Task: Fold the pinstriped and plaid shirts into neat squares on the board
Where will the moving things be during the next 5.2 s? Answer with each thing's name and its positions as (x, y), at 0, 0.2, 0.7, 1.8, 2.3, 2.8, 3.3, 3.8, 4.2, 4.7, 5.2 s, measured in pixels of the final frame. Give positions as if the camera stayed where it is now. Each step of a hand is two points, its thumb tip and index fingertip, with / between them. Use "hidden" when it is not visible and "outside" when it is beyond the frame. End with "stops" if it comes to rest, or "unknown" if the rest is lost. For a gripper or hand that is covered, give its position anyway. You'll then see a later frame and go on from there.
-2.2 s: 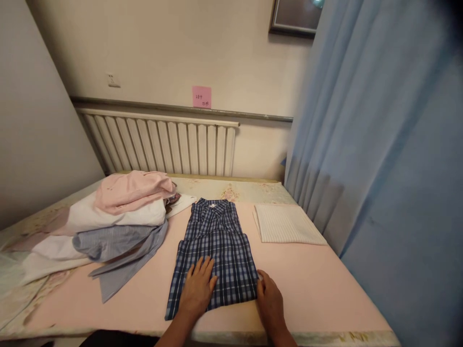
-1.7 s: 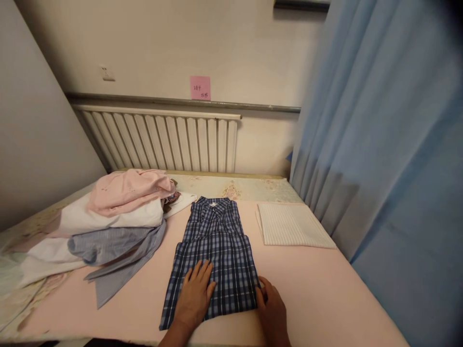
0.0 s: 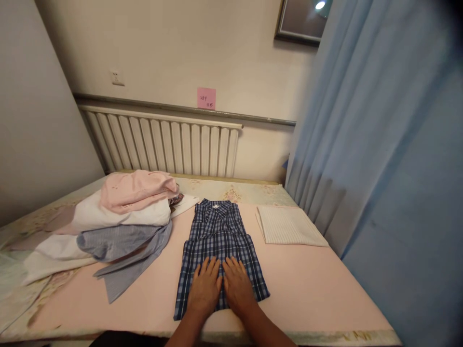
left hand: (219, 276)/(220, 261) (218, 276)/(219, 261) (206, 278)/(203, 262) (198, 256)/(194, 246) (206, 255)/(203, 243) (223, 272)/(224, 258) stops
right hand: (227, 276)/(222, 263) (229, 276)/(226, 262) (236, 277)/(233, 262) stops

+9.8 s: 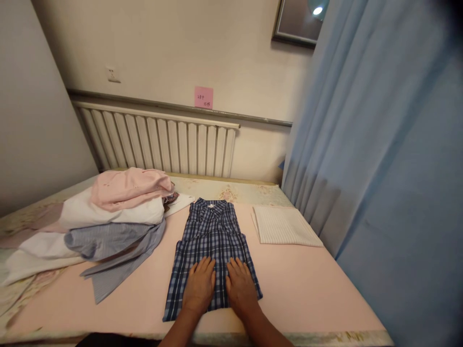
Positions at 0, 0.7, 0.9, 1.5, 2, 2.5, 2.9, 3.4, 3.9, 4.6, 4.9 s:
right hand: (230, 276)/(226, 264) (230, 276)/(226, 264) (230, 277)/(226, 264) (217, 283)/(213, 268) (224, 282)/(220, 267) (232, 282)/(228, 268) stops

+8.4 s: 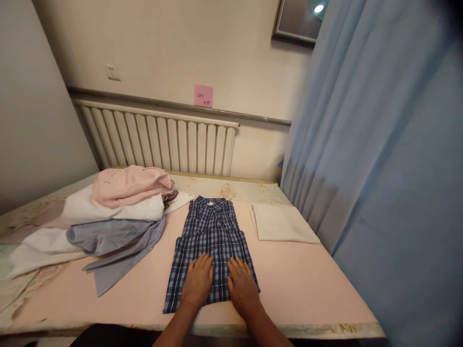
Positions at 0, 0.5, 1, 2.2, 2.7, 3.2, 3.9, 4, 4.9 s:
blue plaid shirt: (212, 248) (212, 248) (212, 248) (212, 248) (212, 248) (212, 248) (217, 282) (218, 295) (218, 263)
left hand: (210, 266)/(214, 257) (210, 266)/(214, 257) (210, 266)/(214, 257) (210, 268)/(214, 257) (199, 286)/(202, 265) (175, 302)/(188, 284) (150, 346)/(170, 321) unknown
right hand: (231, 276)/(227, 263) (231, 276)/(227, 263) (231, 276)/(227, 263) (231, 277)/(227, 263) (236, 293)/(233, 269) (256, 290)/(240, 275) (282, 327)/(268, 310) (294, 343)/(280, 325) (247, 230)/(245, 231)

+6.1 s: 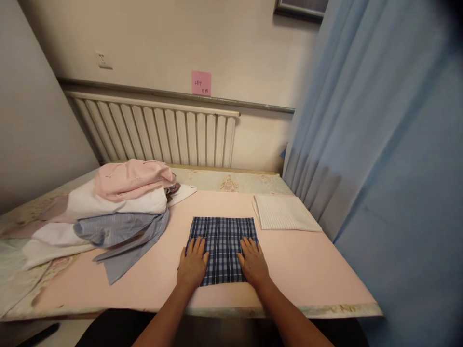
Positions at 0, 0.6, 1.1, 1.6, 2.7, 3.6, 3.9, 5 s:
blue plaid shirt: (223, 250) (223, 250) (223, 250) (223, 250) (223, 250) (225, 251) (234, 263) (223, 245)
left hand: (207, 253)/(205, 239) (212, 249)/(212, 237) (227, 233)/(224, 223) (221, 228)/(218, 219) (183, 264)/(184, 254) unknown
right hand: (241, 254)/(241, 241) (250, 255)/(249, 243) (250, 255)/(249, 243) (250, 255)/(248, 243) (257, 278)/(251, 265) (258, 286)/(251, 286) (219, 310)/(215, 309) (261, 268)/(251, 256)

